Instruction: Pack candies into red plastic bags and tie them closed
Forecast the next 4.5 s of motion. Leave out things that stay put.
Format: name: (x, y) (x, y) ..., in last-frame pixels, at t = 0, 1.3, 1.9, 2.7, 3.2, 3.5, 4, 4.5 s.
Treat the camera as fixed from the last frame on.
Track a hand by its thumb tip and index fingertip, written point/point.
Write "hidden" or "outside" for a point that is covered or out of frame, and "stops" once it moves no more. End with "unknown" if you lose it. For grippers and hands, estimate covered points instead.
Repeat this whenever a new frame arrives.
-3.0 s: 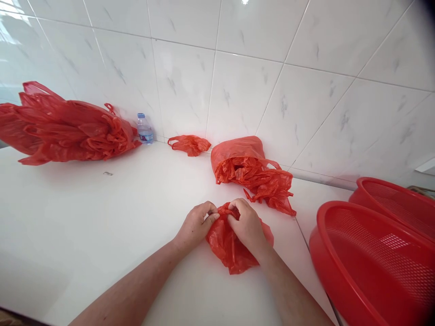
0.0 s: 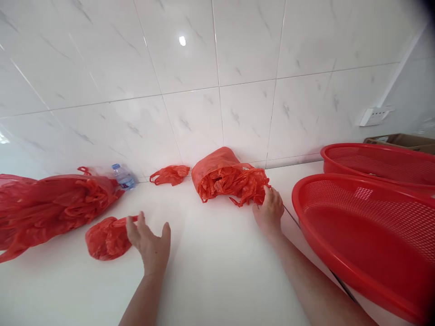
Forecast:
red plastic carrier bag: hidden (192, 220) (192, 230) (202, 235) (215, 232) (217, 220) (219, 222) (211, 230)
crumpled loose red plastic bags: (257, 185) (253, 187) (251, 190) (258, 194) stops
right hand: (256, 202)/(263, 187) (254, 203)/(257, 194) (248, 212)/(251, 196) (232, 230)/(232, 208) (250, 208)/(250, 210) (261, 200)/(260, 205) (245, 209)/(242, 215) (214, 250)/(215, 238)

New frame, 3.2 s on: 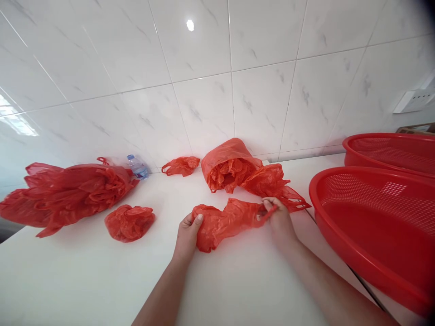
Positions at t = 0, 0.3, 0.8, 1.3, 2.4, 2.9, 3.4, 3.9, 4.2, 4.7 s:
red plastic carrier bag: (226, 222) (228, 211) (230, 212) (223, 219) (240, 219) (232, 225) (227, 215) (222, 221) (227, 230) (233, 228)
left hand: (202, 216)/(208, 215) (190, 210)/(192, 210) (214, 227)/(218, 216) (213, 217)/(219, 217) (213, 230)/(214, 207) (203, 215)/(201, 217) (181, 213)/(177, 207) (227, 238)/(228, 233) (222, 236)/(221, 215) (204, 236)/(214, 211)
right hand: (263, 200)/(263, 202) (275, 192)/(273, 197) (257, 201)/(254, 206) (226, 238)/(227, 227) (260, 199)/(256, 199) (257, 207)/(254, 200) (246, 233)/(242, 229) (238, 228)/(246, 239) (244, 230)/(251, 238) (256, 244)/(248, 224)

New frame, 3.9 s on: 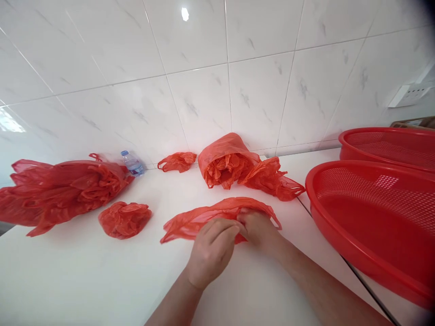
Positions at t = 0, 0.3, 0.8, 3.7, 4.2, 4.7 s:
red plastic carrier bag: (219, 216) (224, 225) (230, 222) (230, 222) (244, 227) (223, 216)
crumpled loose red plastic bags: (273, 178) (273, 178) (273, 178) (273, 178) (279, 176) (283, 162)
left hand: (224, 232)/(224, 228) (219, 231)/(218, 210) (201, 231)/(211, 206) (150, 229)/(156, 215) (278, 192)/(277, 177) (292, 179)/(290, 180)
right hand: (234, 223)/(243, 233) (241, 224)/(248, 231) (252, 237)/(245, 218) (262, 196)/(258, 198) (265, 194)/(263, 196) (261, 192)/(261, 194)

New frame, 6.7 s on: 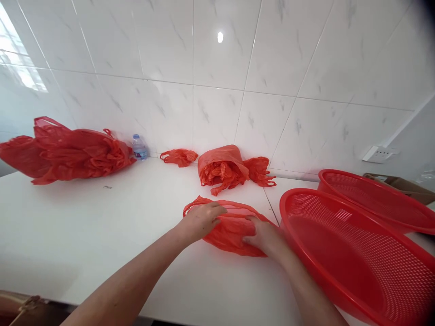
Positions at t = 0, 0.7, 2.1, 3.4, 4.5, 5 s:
red plastic colander basket: (353, 258) (353, 258) (349, 250) (354, 186) stops
red plastic colander basket: (377, 201) (377, 201) (377, 201) (377, 201) hidden (278, 189)
left hand: (214, 218)/(225, 214) (208, 231)/(217, 206) (206, 202)/(206, 204) stops
right hand: (246, 239)/(245, 217) (236, 232)/(237, 208) (404, 317)/(383, 323) (374, 227)/(374, 224) unknown

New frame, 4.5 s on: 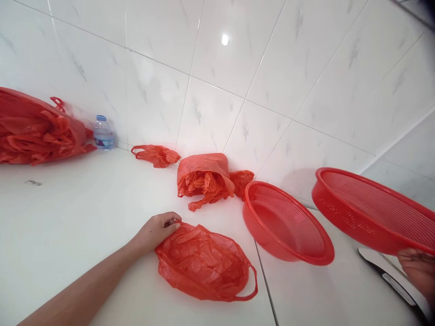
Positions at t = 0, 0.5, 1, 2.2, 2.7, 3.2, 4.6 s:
red plastic carrier bag: (204, 263) (198, 264) (192, 263) (199, 256) (200, 260) (203, 262) (207, 267)
red plastic colander basket: hidden (265, 216) (248, 229) (341, 299) stops
handful of red and white wrapped candies: hidden (248, 228) (240, 247) (330, 311) (313, 288) (311, 286) (208, 268)
handful of red and white wrapped candies: hidden (247, 200) (237, 220) (322, 282) hidden hidden hidden
left hand: (179, 223)/(180, 226) (179, 223)/(180, 226) (180, 225)/(182, 227) (175, 218)/(171, 210) (177, 224)/(176, 214) (176, 225)/(178, 212) (177, 227)/(180, 216)

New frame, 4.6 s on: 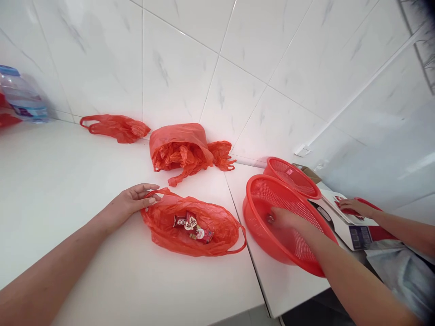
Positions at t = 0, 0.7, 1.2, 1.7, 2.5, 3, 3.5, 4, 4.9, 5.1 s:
red plastic carrier bag: (192, 226) (191, 227) (193, 228) (193, 230) (192, 217) (199, 195) (196, 193) (194, 192) (195, 211) (194, 217)
handful of red and white wrapped candies: (193, 227) (193, 227) (193, 227) (193, 227) (186, 219) hidden hidden hidden hidden hidden
handful of red and white wrapped candies: hidden hidden (245, 202) (205, 227) (205, 219) hidden hidden hidden hidden hidden
left hand: (157, 198)/(159, 189) (157, 198)/(160, 190) (157, 199)/(160, 191) (157, 201)/(161, 190) (157, 194)/(160, 181) (145, 143)/(143, 126) (141, 223)/(146, 187) (171, 179)/(170, 176) (173, 197)/(181, 194) (182, 203)/(188, 197)

